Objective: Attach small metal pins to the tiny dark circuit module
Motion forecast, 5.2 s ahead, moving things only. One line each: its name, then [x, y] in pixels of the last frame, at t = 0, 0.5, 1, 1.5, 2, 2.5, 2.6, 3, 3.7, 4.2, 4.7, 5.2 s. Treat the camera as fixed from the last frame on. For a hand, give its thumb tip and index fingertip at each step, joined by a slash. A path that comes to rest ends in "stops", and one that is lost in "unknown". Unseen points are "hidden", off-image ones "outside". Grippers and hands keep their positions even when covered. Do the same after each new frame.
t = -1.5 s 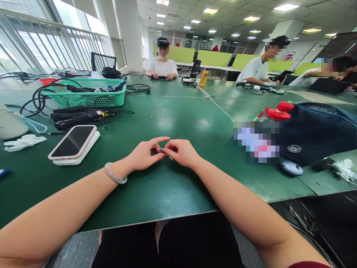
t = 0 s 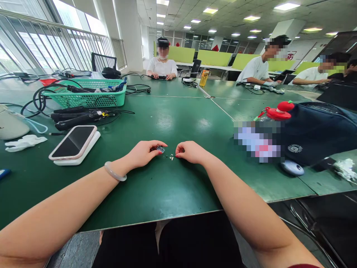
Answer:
left hand: [162, 151]/[166, 147] [161, 151]/[166, 147] [162, 152]/[166, 147] [163, 153]/[166, 148] [163, 156]/[164, 151] [165, 158]/[164, 153] [164, 158]/[164, 153] [165, 158]/[164, 152] [164, 154]/[165, 149] [163, 152]/[164, 147] [164, 153]/[163, 148] [165, 156]/[163, 151]
right hand: [177, 156]/[178, 157] [177, 157]/[176, 155] [178, 157]/[177, 157] [176, 156]/[177, 158] [171, 150]/[170, 153] [165, 153]/[164, 154] [165, 153]/[164, 155] [165, 153]/[165, 154] [165, 151]/[167, 154] [171, 158]/[171, 157] [175, 158]/[174, 159] [169, 153]/[169, 154]

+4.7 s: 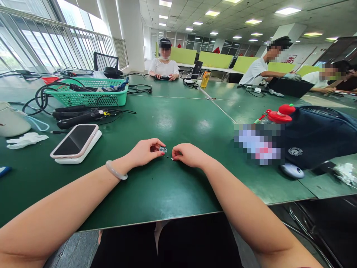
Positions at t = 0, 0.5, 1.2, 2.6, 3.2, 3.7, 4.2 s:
right hand: [176, 158]/[175, 159] [170, 153]/[170, 154] [167, 153]/[166, 154] [169, 153]/[170, 154] [169, 149]/[167, 150] [168, 146]/[167, 147] [169, 145]/[168, 147]

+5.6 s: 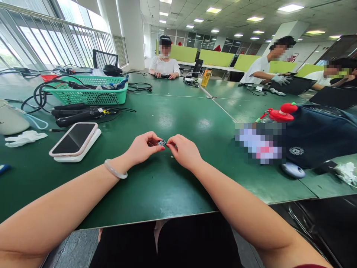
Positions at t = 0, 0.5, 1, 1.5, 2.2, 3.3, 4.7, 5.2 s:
tiny dark circuit module: [162, 143] [163, 143] [162, 141] [163, 143] [165, 144] [163, 148] [164, 153] [164, 150]
left hand: [166, 149]/[160, 144] [166, 149]/[160, 144] [166, 148]/[161, 141] [167, 149]/[162, 144] [166, 149]/[165, 143] [166, 152]/[165, 148] [166, 157]/[167, 151] [166, 152]/[166, 147]
right hand: [169, 145]/[169, 146] [169, 143]/[169, 145] [169, 141]/[169, 144] [169, 141]/[168, 144] [167, 146]/[166, 141] [173, 155]/[176, 157] [169, 150]/[169, 152] [168, 152]/[168, 149]

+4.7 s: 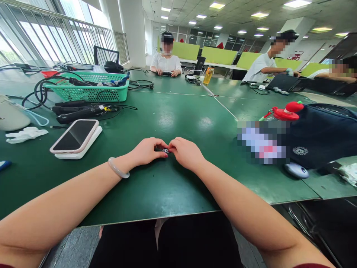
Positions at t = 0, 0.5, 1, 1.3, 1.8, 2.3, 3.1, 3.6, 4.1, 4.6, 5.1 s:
left hand: [168, 155]/[168, 149] [167, 151]/[168, 145] [168, 146]/[170, 142] [167, 151]/[171, 145] [129, 133]/[135, 132] [122, 132]/[123, 130] [129, 130]/[129, 132] [158, 143]/[158, 147] [162, 141]/[161, 144] [166, 143]/[167, 147] [165, 144]/[166, 147]
right hand: [171, 148]/[171, 150] [170, 151]/[170, 147] [164, 150]/[169, 149] [158, 155]/[168, 152] [166, 138]/[168, 149] [174, 135]/[172, 145] [171, 139]/[170, 147] [170, 144]/[171, 146] [167, 150]/[165, 146] [171, 145]/[167, 145] [169, 148]/[166, 148]

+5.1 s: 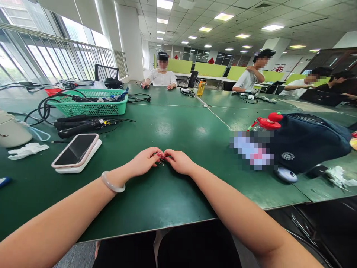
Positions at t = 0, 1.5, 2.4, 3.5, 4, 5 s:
tiny dark circuit module: [162, 158] [163, 158] [163, 154] [164, 155] [162, 157] [157, 151]
left hand: [162, 154]/[163, 157] [164, 154]/[165, 160] [166, 156]/[167, 150] [164, 160]/[168, 152] [161, 162]/[165, 150] [161, 154]/[161, 150]
right hand: [166, 158]/[163, 159] [170, 156]/[169, 156] [167, 155]/[167, 153] [166, 158]/[167, 157] [166, 162]/[165, 159] [171, 158]/[172, 159]

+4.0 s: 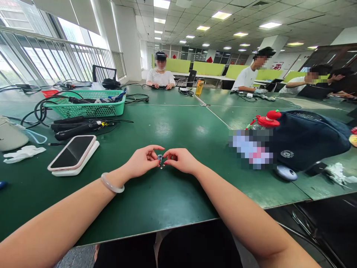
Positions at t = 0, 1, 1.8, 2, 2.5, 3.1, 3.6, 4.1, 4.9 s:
tiny dark circuit module: [160, 158] [156, 152] [158, 158] [159, 157] [159, 158] [159, 157] [156, 153] [157, 156] [159, 160]
left hand: [160, 163]/[164, 151] [159, 155]/[160, 150] [163, 164]/[161, 157] [162, 162]/[160, 155] [163, 162]/[161, 156] [162, 162]/[162, 156] [157, 157]/[156, 152] [159, 159]/[158, 154] [162, 164]/[162, 160]
right hand: [164, 163]/[163, 160] [170, 158]/[171, 160] [162, 156]/[161, 157] [164, 155]/[162, 156] [162, 157]/[165, 162] [163, 156]/[167, 163] [164, 166]/[164, 165] [168, 162]/[169, 165] [164, 160]/[163, 162]

